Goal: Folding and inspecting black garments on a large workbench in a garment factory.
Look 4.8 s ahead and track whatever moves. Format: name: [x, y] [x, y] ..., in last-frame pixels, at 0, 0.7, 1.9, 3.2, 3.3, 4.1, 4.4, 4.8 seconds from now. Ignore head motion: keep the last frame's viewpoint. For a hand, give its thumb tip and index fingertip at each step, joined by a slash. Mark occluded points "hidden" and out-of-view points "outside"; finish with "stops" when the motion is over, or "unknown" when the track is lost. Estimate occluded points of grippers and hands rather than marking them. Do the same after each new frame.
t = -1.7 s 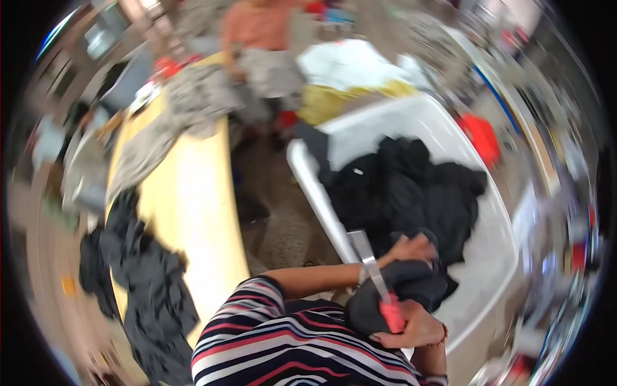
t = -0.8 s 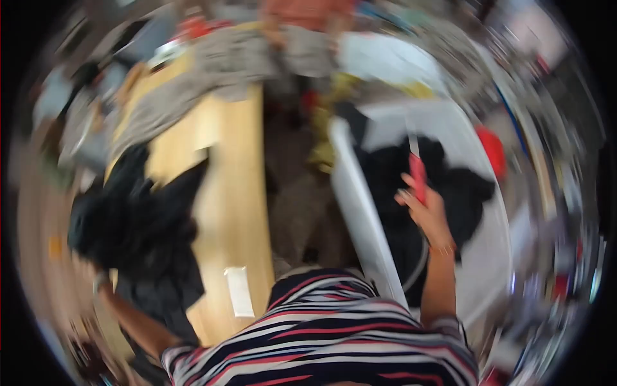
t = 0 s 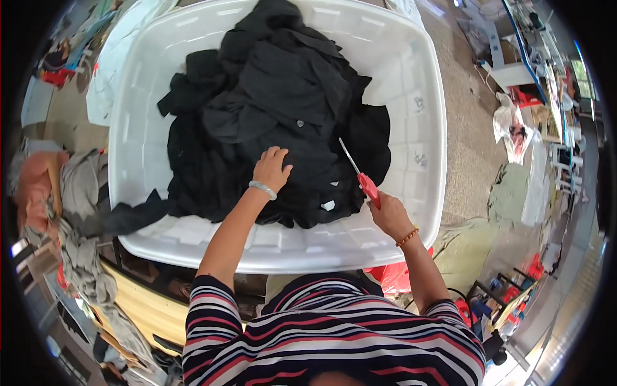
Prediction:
red-handled tool with metal rod: [365, 183] [362, 152] [358, 167] [309, 135] [306, 134] [342, 187] [363, 158] [371, 161]
black garment: [275, 101] [287, 87] [278, 107] [275, 105] [275, 106] [272, 115] [274, 103] [264, 106]
left hand: [289, 167]/[285, 151] [266, 142]/[258, 123] [282, 140]/[249, 123] [248, 126]/[244, 125] [248, 126]/[244, 125] [283, 156]/[292, 166] [302, 162]/[287, 160] [302, 154]/[295, 139]
right hand: [370, 202]/[377, 201] [362, 168]/[372, 169] [364, 183]/[373, 183] [317, 150]/[324, 138] [316, 151]/[324, 138] [355, 195]/[362, 184] [365, 171]/[372, 166] [374, 175]/[380, 170]

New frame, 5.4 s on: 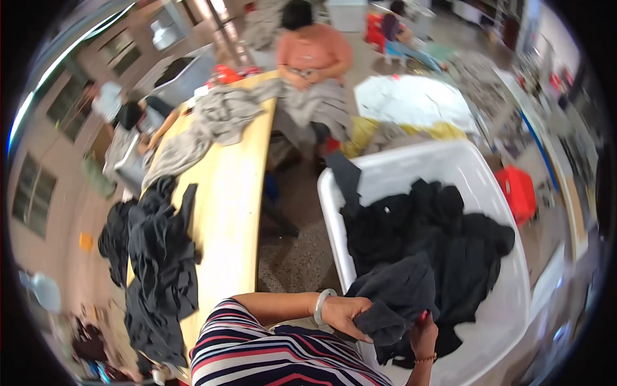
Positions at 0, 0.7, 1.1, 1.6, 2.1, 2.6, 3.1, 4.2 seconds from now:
red-handled tool with metal rod: [424, 317] [270, 248] [351, 251] [421, 316] [436, 338] [416, 315] [391, 288] [368, 265]
black garment: [400, 294] [141, 243] [171, 248] [165, 251] stops
black garment: [364, 224] [364, 224] [364, 224] [364, 224] [360, 225] [414, 276] [360, 287] [354, 276]
left hand: [366, 343]/[380, 335] [56, 249]/[56, 246] [163, 237]/[160, 234] [376, 244]/[379, 228] [382, 229]/[382, 227] [429, 357]/[434, 359] [320, 288]/[324, 282] [273, 285]/[262, 261]
right hand: [417, 323]/[423, 313] [274, 261]/[272, 245] [351, 266]/[360, 258] [412, 323]/[418, 324] [427, 341]/[428, 345] [425, 291]/[422, 295] [367, 291]/[374, 288] [350, 285]/[372, 272]

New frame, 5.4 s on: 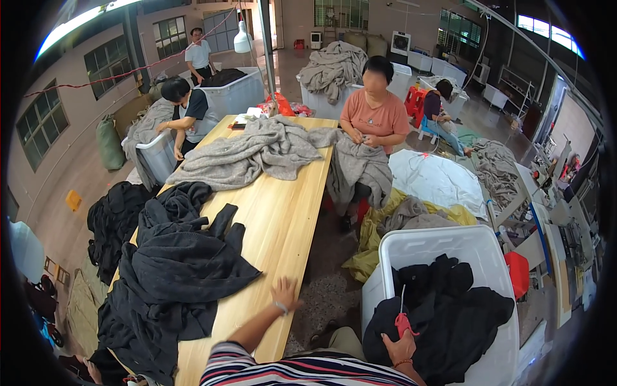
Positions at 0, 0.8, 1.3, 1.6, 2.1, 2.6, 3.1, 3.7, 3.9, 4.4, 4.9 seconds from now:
left hand: [302, 303]/[295, 278] [296, 322]/[296, 302] stops

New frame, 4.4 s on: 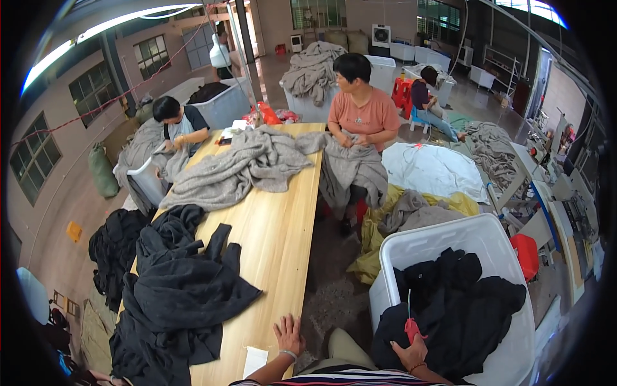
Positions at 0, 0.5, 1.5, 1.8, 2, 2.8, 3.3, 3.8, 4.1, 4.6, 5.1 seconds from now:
red-handled tool with metal rod: [411, 326] [411, 330] [406, 326] [419, 343] [450, 370] outside [456, 369] outside outside outside outside
black garment: [393, 333] [394, 336] [414, 323] [425, 336] [441, 354] [474, 379] [446, 359] [445, 354] [444, 355] [416, 359] [407, 359]
left hand: [301, 338]/[298, 318] [301, 330]/[289, 310] [341, 264]/[346, 267] [402, 293]/[402, 292] [418, 323]/[407, 312] [453, 309]/[444, 303] [425, 354]/[413, 345] [415, 360]/[434, 346] [416, 362]/[433, 349] outside outside
right hand: [393, 345]/[412, 335] [393, 347]/[413, 338] [388, 345]/[406, 334] [404, 363]/[415, 361] outside/[442, 376] outside [444, 374]/[446, 379] outside outside outside outside

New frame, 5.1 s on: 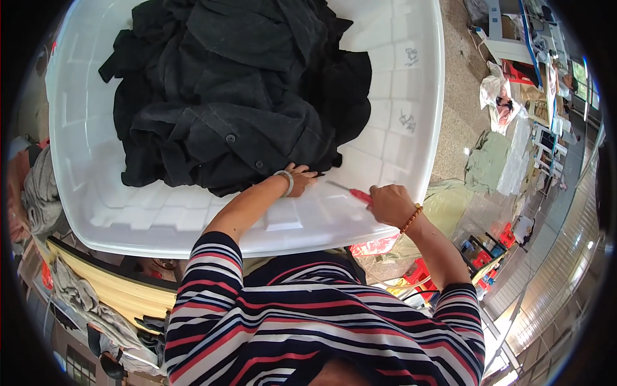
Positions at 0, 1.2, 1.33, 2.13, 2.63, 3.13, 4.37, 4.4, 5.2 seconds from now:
red-handled tool with metal rod: [359, 194] [321, 134] [301, 117] [164, 302] [161, 273] [256, 159] [289, 150] [294, 143] [282, 142]
black garment: [246, 145] [243, 134] [216, 163] [176, 352] [183, 321] [161, 333] stops
black garment: hidden hidden hidden hidden hidden [194, 83] [184, 57] [186, 52] [225, 53]
left hand: [301, 187]/[316, 183] [170, 133]/[171, 127] [134, 215]/[138, 204] outside [189, 347]/[193, 355] [115, 254]/[105, 244] [217, 86]/[223, 88] [219, 72]/[227, 74] [234, 113]/[230, 98]
right hand: [371, 210]/[378, 203] [325, 155]/[329, 144] [313, 136]/[317, 124] [175, 307]/[166, 300] [172, 281]/[164, 267] [265, 183]/[279, 168] [295, 170]/[308, 162] [297, 167]/[310, 157] [292, 160]/[306, 154]

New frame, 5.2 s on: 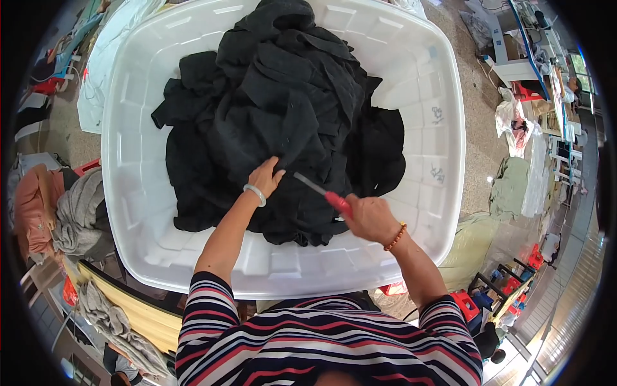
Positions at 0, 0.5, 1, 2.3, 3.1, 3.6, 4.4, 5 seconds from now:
red-handled tool with metal rod: [335, 200] [334, 214] [332, 216] [337, 161] [290, 361] [195, 353] [192, 283] [348, 208]
black garment: [280, 121] [286, 129] [280, 129] [295, 149] [302, 319] outside [211, 369] outside
left hand: [283, 171]/[279, 157] [256, 188]/[252, 170] [284, 196]/[282, 195] [314, 242]/[319, 239] [308, 267]/[299, 238] outside [214, 362]/[217, 371] [165, 272]/[154, 260]
right hand: [344, 214]/[354, 209] [344, 227]/[353, 222] [335, 232]/[342, 223] [332, 185]/[348, 185] [318, 366]/[314, 352] [220, 357]/[201, 339] [219, 299]/[226, 287] [345, 235]/[351, 231]

